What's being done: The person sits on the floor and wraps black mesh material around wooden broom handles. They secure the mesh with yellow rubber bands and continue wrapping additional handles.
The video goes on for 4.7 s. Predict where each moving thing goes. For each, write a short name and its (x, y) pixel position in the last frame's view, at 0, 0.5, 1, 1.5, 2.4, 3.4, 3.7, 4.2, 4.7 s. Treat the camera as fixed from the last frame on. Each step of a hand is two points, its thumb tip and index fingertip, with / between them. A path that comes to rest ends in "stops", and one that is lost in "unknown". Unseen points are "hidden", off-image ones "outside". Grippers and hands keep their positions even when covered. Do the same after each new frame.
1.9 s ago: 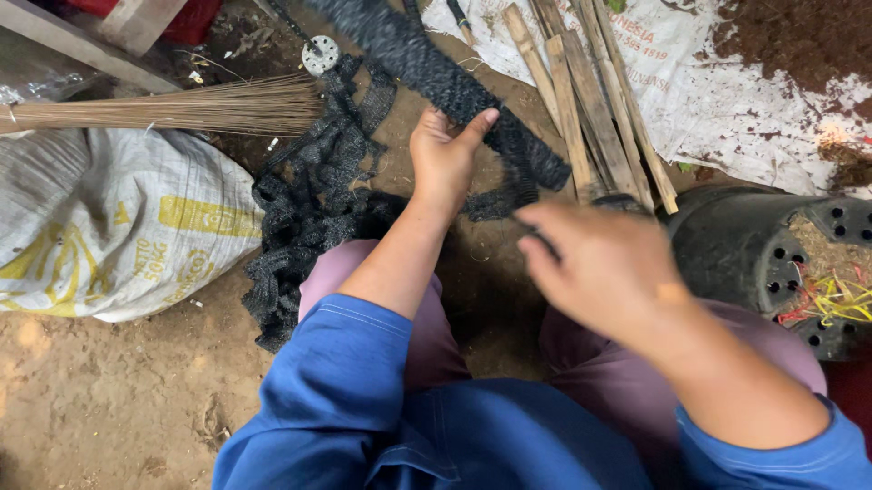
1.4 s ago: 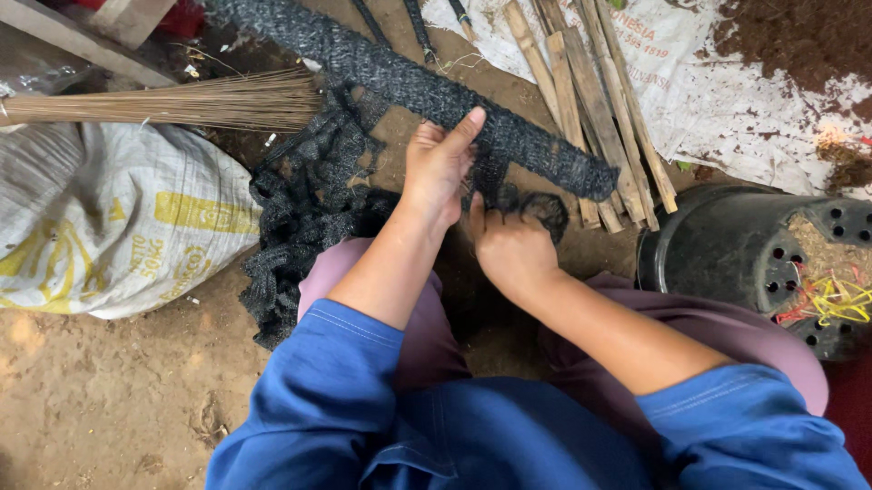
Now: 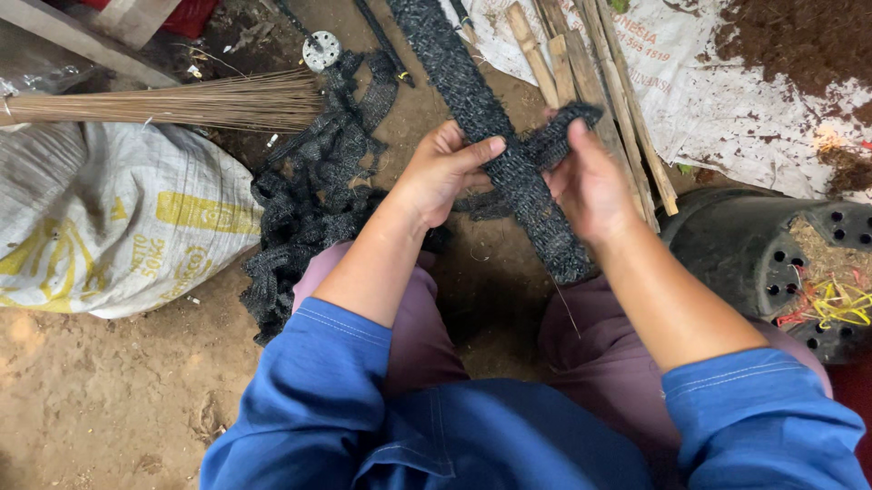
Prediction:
black mesh-wrapped wooden handle: (470, 106) (442, 96) (426, 86) (378, 90) (378, 70) (432, 88) (449, 95) (461, 104) (460, 101)
black mesh strip: (559, 132) (582, 121) (562, 170) (531, 171) (480, 142) (482, 207) (490, 212) (545, 170) (556, 172)
left hand: (497, 143)/(493, 136) (478, 125)/(468, 120) (479, 112)/(468, 113) (497, 132)/(476, 127) (469, 103)/(427, 102) (507, 151)/(471, 130) (505, 148)/(473, 127) (496, 155)/(480, 110) (496, 159)/(475, 110)
right hand: (577, 123)/(549, 122) (601, 118)/(603, 113) (512, 196)/(503, 183) (516, 202)/(501, 189) (506, 211)/(509, 188) (479, 202)/(479, 197) (497, 190)/(494, 170) (540, 187)/(528, 155) (537, 183)/(543, 177)

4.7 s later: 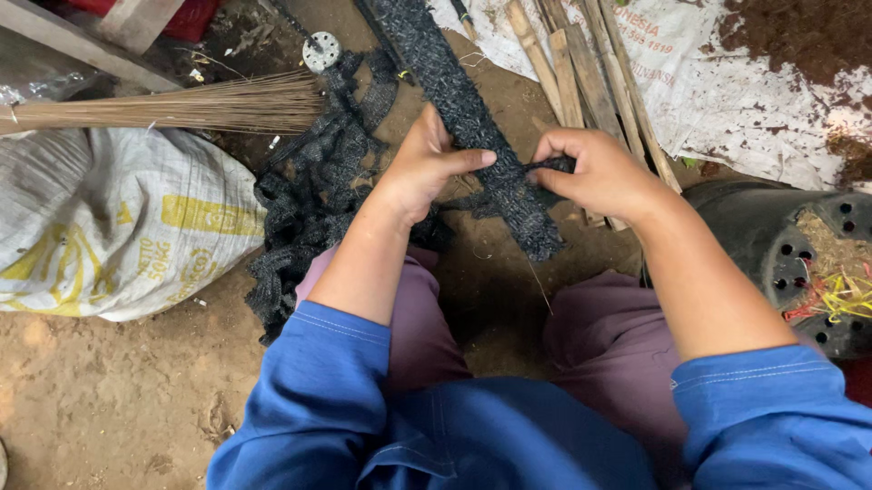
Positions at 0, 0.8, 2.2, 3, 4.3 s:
black mesh-wrapped wooden handle: (452, 98) (426, 75) (355, 111) (395, 86) (450, 98)
black mesh strip: (552, 167) (529, 174) (481, 203) (494, 184) (553, 175)
left hand: (491, 156)/(468, 107) (500, 142)/(464, 107) (486, 129)/(438, 114) (494, 123)/(455, 105) (504, 155)/(472, 97)
right hand: (533, 179)/(539, 173) (519, 175)/(530, 165) (506, 187)/(489, 140) (507, 193)/(511, 157) (559, 169)/(545, 169)

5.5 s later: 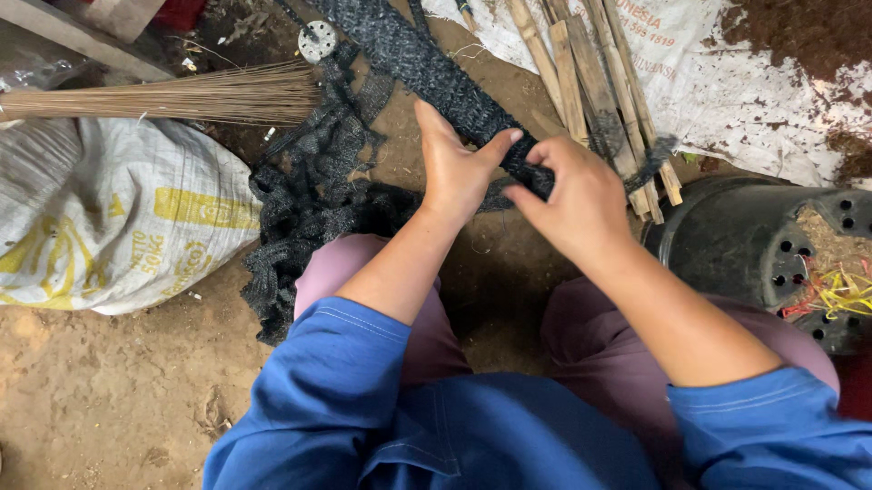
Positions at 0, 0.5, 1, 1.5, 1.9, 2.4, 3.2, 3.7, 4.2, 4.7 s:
black mesh-wrapped wooden handle: (429, 75) (462, 71) (447, 77) (394, 69) (405, 71) (411, 76) (444, 82) (453, 87) stops
black mesh strip: (620, 170) (595, 164) (593, 168) (492, 185) (499, 200) (507, 192) (556, 155) (566, 168) (564, 159) (567, 166)
left hand: (516, 130)/(459, 92) (516, 133)/(497, 110) (528, 157)/(519, 154) (505, 120)/(502, 112) (513, 130)/(511, 121) (510, 133)/(506, 131) (507, 155)/(504, 134) (509, 159)/(507, 125) (507, 160)/(507, 120) (512, 158)/(507, 135)
right hand: (512, 191)/(535, 160) (520, 184)/(529, 185) (516, 187)/(525, 187) (512, 232)/(503, 220) (507, 185)/(506, 153) (493, 205)/(483, 201) (554, 169)/(541, 146) (557, 156)/(556, 158) (546, 160)/(550, 164) (551, 172)/(570, 159)

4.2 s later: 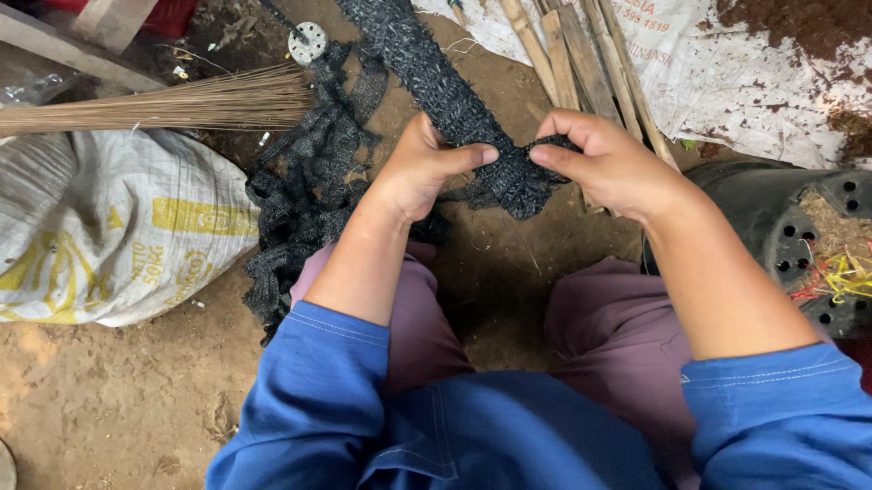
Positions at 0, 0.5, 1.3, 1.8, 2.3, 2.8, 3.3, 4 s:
black mesh-wrapped wooden handle: (433, 84) (434, 84) (415, 77) (447, 87) (486, 160) (527, 160) (515, 195) (531, 150)
black mesh strip: (550, 152) (553, 160) (516, 164) (550, 179) (615, 167) (613, 143) (603, 126) (597, 149)
left hand: (492, 156)/(491, 115) (497, 153)/(491, 130) (503, 140)/(490, 127) (498, 120)/(490, 144) (556, 195)/(569, 138) (525, 172)/(533, 146) (523, 160)/(544, 135) (551, 175)/(533, 113)
right hand: (532, 154)/(537, 158) (537, 166)/(555, 152) (508, 190)/(519, 192) (542, 174)/(560, 162) (598, 136)/(602, 133) (592, 152)/(593, 117) (591, 131)/(595, 130) (571, 153)/(573, 163)

